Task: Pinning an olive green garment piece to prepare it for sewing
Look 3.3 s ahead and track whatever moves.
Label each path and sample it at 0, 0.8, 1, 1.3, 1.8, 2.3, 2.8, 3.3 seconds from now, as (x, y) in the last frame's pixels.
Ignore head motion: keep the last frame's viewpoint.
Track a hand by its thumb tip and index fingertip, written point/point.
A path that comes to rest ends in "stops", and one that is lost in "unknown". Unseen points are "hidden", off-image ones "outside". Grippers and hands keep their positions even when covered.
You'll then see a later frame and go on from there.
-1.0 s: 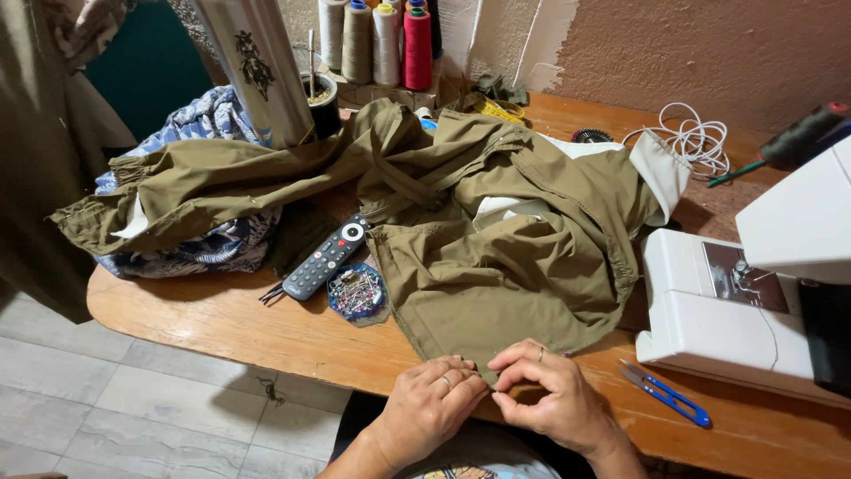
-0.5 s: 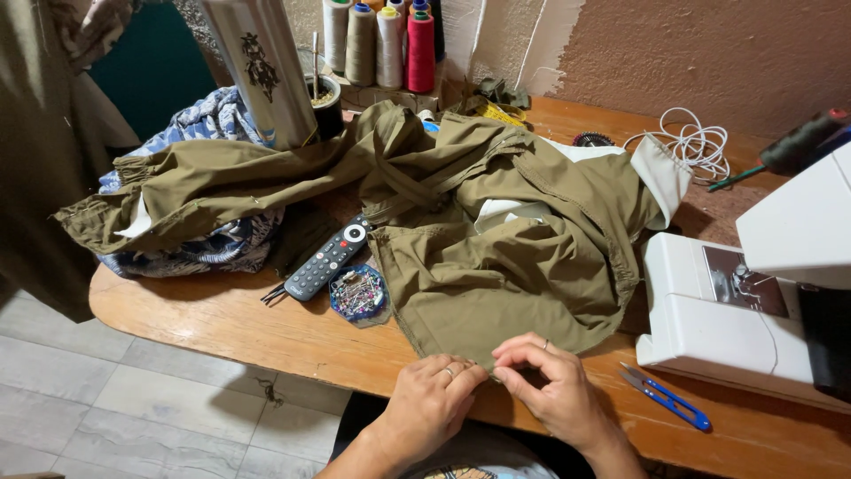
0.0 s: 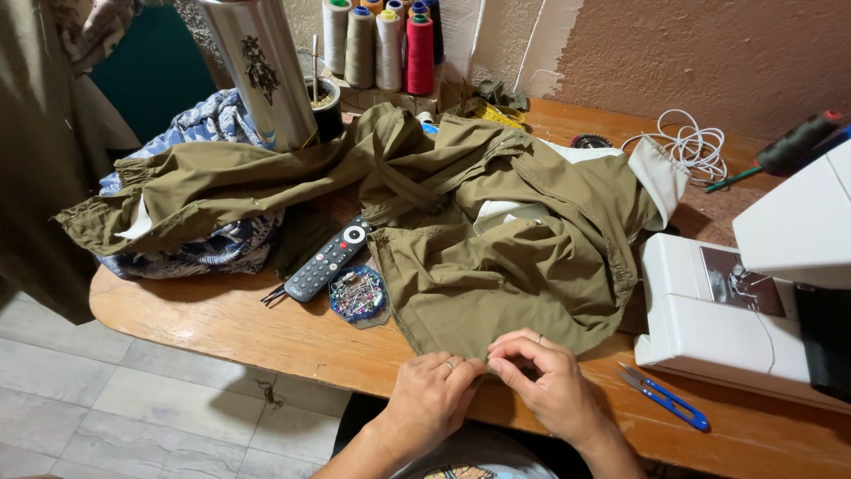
left hand: (471, 379)/(482, 369) (475, 382)/(484, 374) (476, 381)/(484, 374) (475, 380)/(482, 374) (475, 390)/(477, 379) (487, 443)/(476, 399) (479, 453)/(483, 403) (475, 455)/(475, 381)
right hand: (492, 362)/(492, 364) (495, 391)/(501, 389) (494, 393)/(499, 392) (493, 390)/(497, 391) (497, 393)/(513, 374) (501, 405)/(501, 396) (493, 396)/(503, 398) (493, 409)/(505, 400)

